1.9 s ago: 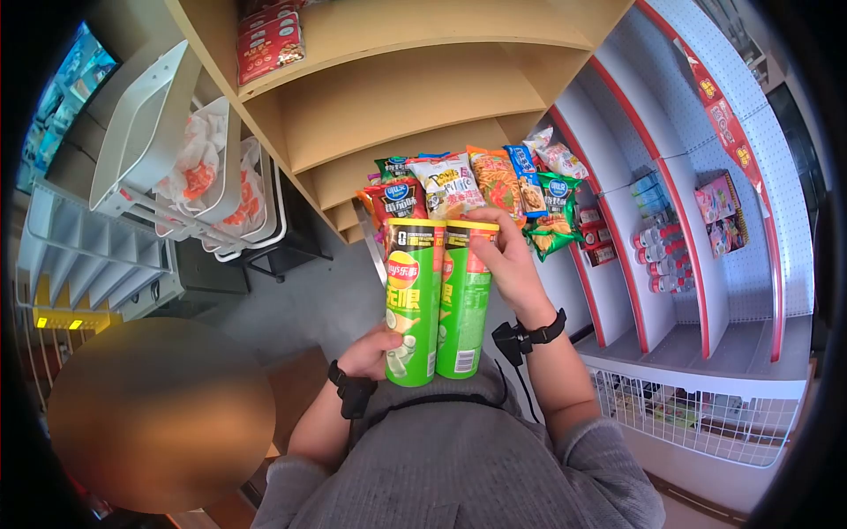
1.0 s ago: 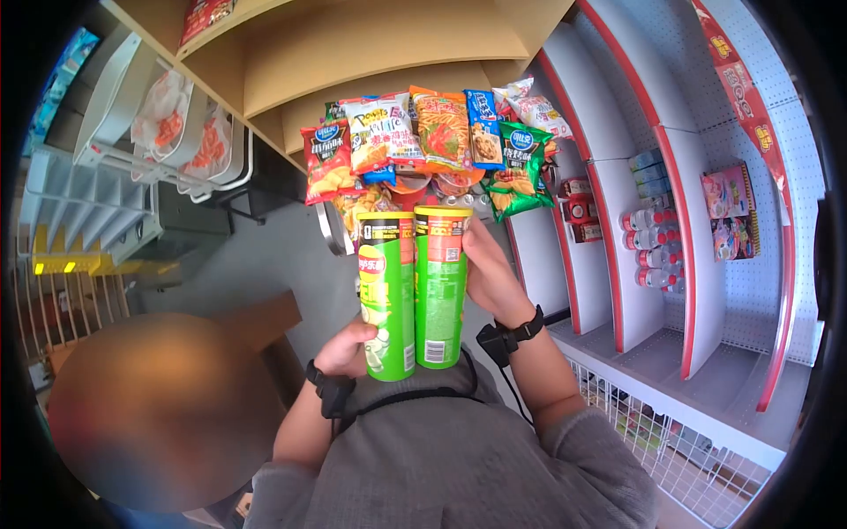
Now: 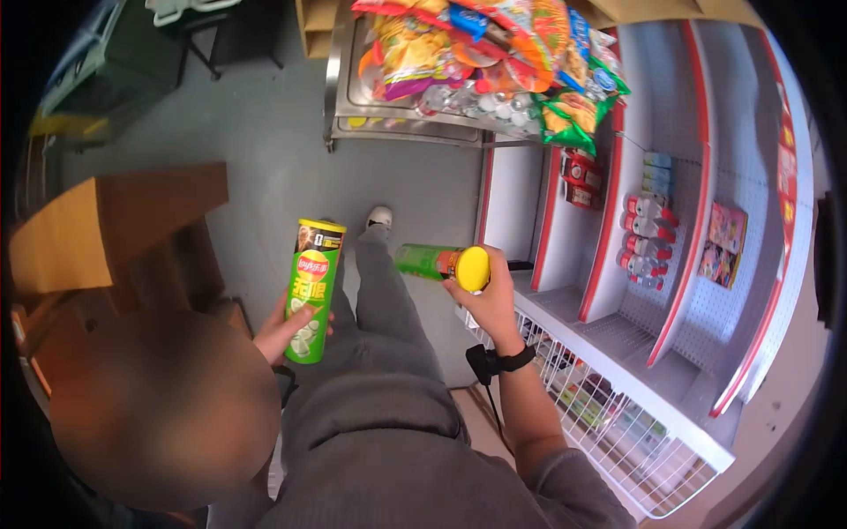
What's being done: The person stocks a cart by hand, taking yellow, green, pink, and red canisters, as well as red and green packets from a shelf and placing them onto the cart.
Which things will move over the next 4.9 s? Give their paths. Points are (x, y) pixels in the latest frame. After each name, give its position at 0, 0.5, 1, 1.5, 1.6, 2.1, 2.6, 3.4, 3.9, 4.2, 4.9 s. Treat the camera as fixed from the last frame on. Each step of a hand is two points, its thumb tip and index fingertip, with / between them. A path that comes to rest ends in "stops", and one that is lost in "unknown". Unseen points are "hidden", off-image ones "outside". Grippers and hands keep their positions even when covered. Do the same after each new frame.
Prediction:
green Lay's chip canister: (441, 264) (429, 180) (425, 129) (416, 123) (416, 124) (416, 124) (416, 124) (416, 124) hidden hidden hidden
green Lay's chip canister: (312, 291) (335, 269) (347, 281) (357, 273) (357, 270) (386, 225) (445, 153) (436, 129) hidden hidden hidden
left hand: (312, 308)/(317, 288) (342, 287)/(331, 270) (361, 290)/(351, 277) (371, 282)/(362, 271) (371, 280)/(363, 268) (382, 246)/(371, 218) (348, 267)/(340, 252) (360, 265)/(355, 257) (342, 267)/(342, 259) (284, 261)/(290, 257) (274, 141)/(290, 142)
right hand: (451, 280)/(475, 247) (434, 184)/(449, 176) (428, 134)/(444, 120) (417, 126)/(434, 115) (418, 128)/(433, 124) (397, 234)/(379, 206) (453, 158)/(463, 146) (445, 135)/(450, 132) (426, 244)/(433, 225) (431, 246)/(427, 231) unknown

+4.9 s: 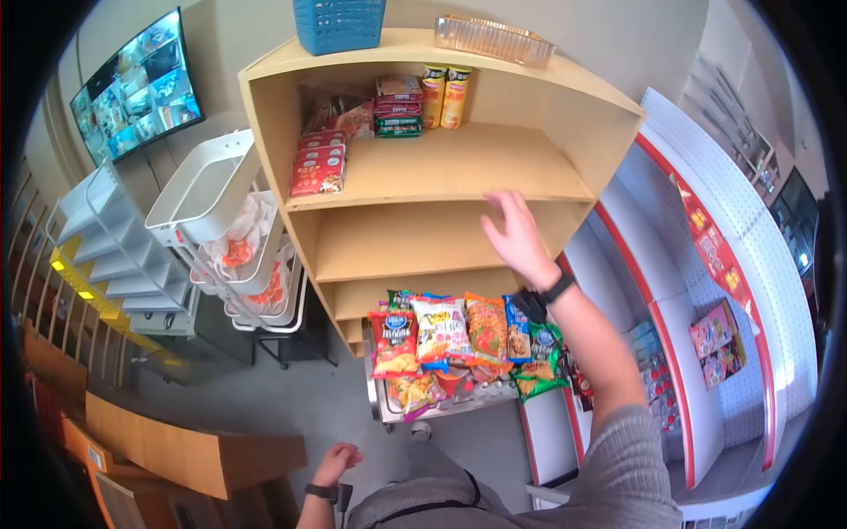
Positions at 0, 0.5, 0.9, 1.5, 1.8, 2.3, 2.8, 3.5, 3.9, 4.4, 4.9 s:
yellow Lay's chip canister: (454, 98) (448, 107) (446, 108) (453, 108) (461, 108) (484, 124) (459, 353) (486, 526) outside (502, 512) (454, 481)
yellow Lay's chip canister: (431, 97) (431, 97) (430, 102) (436, 100) (442, 101) (473, 115) (476, 380) (436, 527) (473, 525) outside (377, 528)
left hand: (349, 450)/(357, 449) (343, 441)/(351, 441) (338, 447)/(348, 447) (341, 441)/(350, 441) (343, 441)/(351, 439) (330, 438)/(339, 437) (379, 444)/(366, 397) outside/(437, 518) outside/(477, 524) outside outside/(380, 522)
right hand: (489, 219)/(492, 198) (441, 92)/(450, 70) (422, 78)/(437, 60) (429, 76)/(444, 60) (440, 82)/(457, 67) (484, 102)/(502, 97) (503, 382)/(515, 325) outside/(480, 514) outside/(545, 508) (510, 513)/(515, 495) (461, 486)/(464, 470)

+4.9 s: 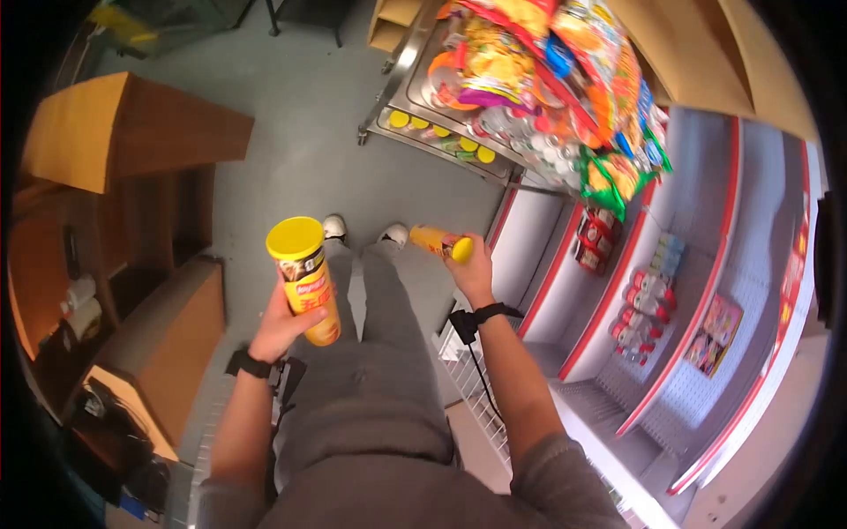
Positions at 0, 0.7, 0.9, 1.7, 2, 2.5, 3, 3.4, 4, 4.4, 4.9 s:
yellow Lay's chip canister: (441, 243) (426, 145) (429, 139) (423, 127) (423, 127) (423, 127) hidden hidden hidden hidden hidden
yellow Lay's chip canister: (306, 280) (325, 269) (331, 265) (354, 249) (377, 215) (415, 144) (416, 130) (417, 128) hidden hidden hidden
left hand: (326, 312)/(318, 272) (346, 272)/(330, 258) (353, 266)/(336, 252) (359, 254)/(345, 234) (371, 232)/(364, 207) (361, 254)/(350, 237) (363, 252)/(355, 240) (363, 255)/(356, 243) (350, 267)/(343, 256) (295, 267)/(290, 257) (368, 135)/(364, 131)
right hand: (446, 257)/(464, 234) (432, 152)/(440, 135) (435, 143)/(442, 127) (426, 142)/(431, 125) (385, 221)/(378, 195) (420, 150)/(425, 132) (421, 134)/(430, 120) (421, 136)/(431, 116) (423, 230)/(431, 206) (447, 289)/(457, 278) (647, 178)/(641, 164)

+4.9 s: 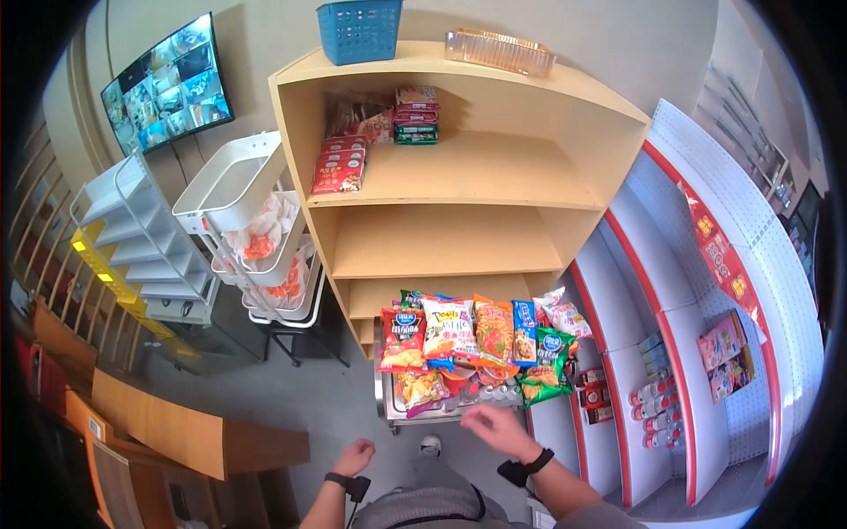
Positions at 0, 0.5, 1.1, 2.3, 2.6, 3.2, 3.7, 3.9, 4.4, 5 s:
red biscuit packets: (416, 99) (416, 99) (416, 99) (440, 190) (425, 329) (456, 393) (486, 427) (488, 436) (486, 452) (526, 459)
red biscuit packets: (416, 118) (416, 118) (416, 118) (425, 221) (399, 365) (399, 414) (380, 437) (376, 444) (369, 455) (449, 476)
left hand: (372, 449)/(371, 446) (362, 423)/(366, 423) (333, 381)/(339, 385) (337, 345)/(345, 349) (385, 346)/(400, 330) (417, 396)/(410, 382) (377, 426)/(382, 421) (369, 434)/(376, 429) (364, 448)/(371, 443) (452, 469)/(449, 462)
right hand: (469, 424)/(466, 418) (471, 212)/(467, 211) (438, 105)/(442, 112) (470, 204)/(453, 204) (453, 350)/(445, 342) (473, 404)/(468, 395) (501, 434)/(490, 431) (498, 446)/(489, 442) (492, 458)/(486, 457) (533, 464)/(524, 461)

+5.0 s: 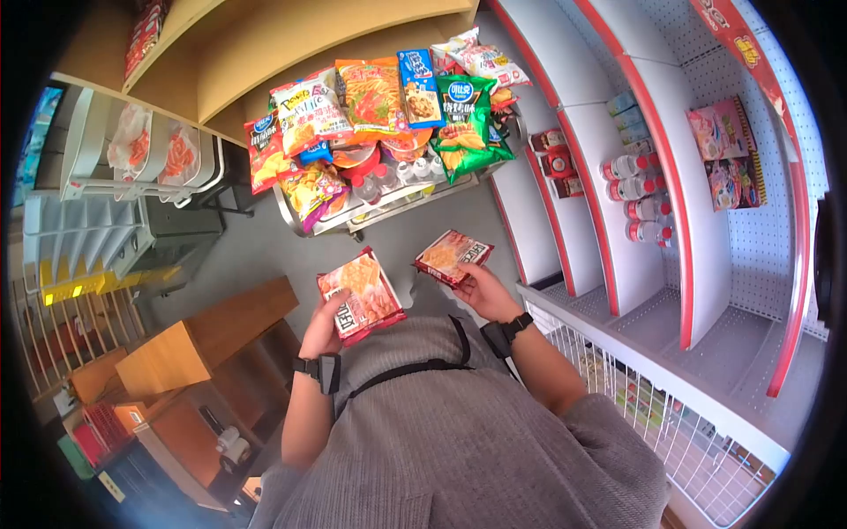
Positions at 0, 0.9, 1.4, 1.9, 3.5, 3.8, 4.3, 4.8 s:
red biscuit packets: (453, 258) (484, 249) (480, 272) (477, 258) hidden hidden hidden hidden
red biscuit packets: (360, 295) (395, 253) (443, 253) (456, 253) hidden hidden hidden hidden
left hand: (344, 291)/(349, 278) (390, 239)/(392, 231) (459, 248)/(457, 240) (430, 291)/(427, 293) (413, 316)/(402, 314) (416, 279)/(413, 277) (386, 285)/(384, 291) (329, 279)/(333, 285)
right hand: (463, 265)/(454, 260) (498, 261)/(488, 256) (490, 272)/(482, 264) (482, 257)/(473, 256) (496, 303)/(498, 305) (513, 257)/(514, 259) (371, 249)/(367, 247) (212, 51)/(212, 48)

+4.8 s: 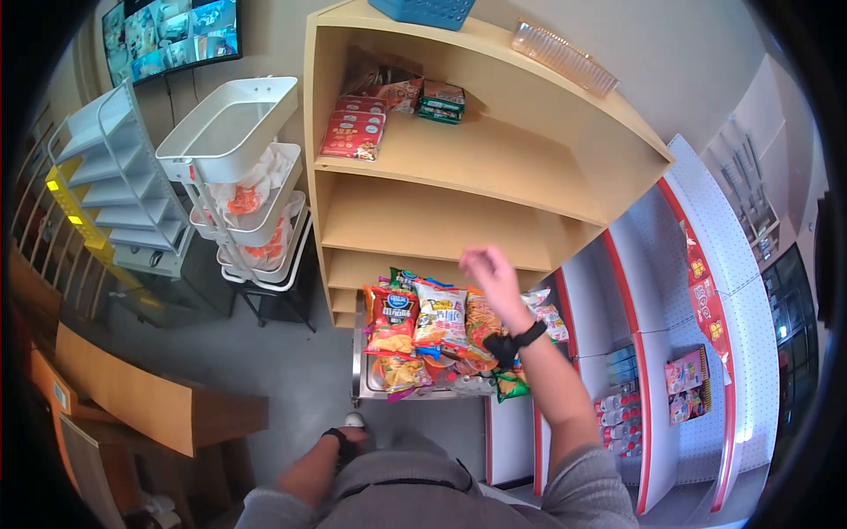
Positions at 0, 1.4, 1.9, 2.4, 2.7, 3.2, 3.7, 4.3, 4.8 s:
stack of green biscuit packets: (441, 102) (448, 102) (507, 155) (400, 434) (409, 468) (460, 496) (435, 493) (473, 455) (475, 394)
left hand: (371, 439)/(367, 444) (358, 444)/(357, 449) (345, 421)/(347, 422) (370, 422)/(390, 416) (386, 457)/(396, 453) (451, 492)/(435, 477) (430, 496)/(412, 488) (386, 519)/(379, 519) (429, 528)/(399, 528)
right hand: (469, 260)/(467, 255) (454, 97)/(454, 104) (529, 155)/(520, 162) (427, 442)/(422, 434) (431, 477)/(428, 466) (477, 504)/(470, 485) (450, 503)/(454, 486) (476, 453)/(473, 453) (477, 392)/(477, 394)

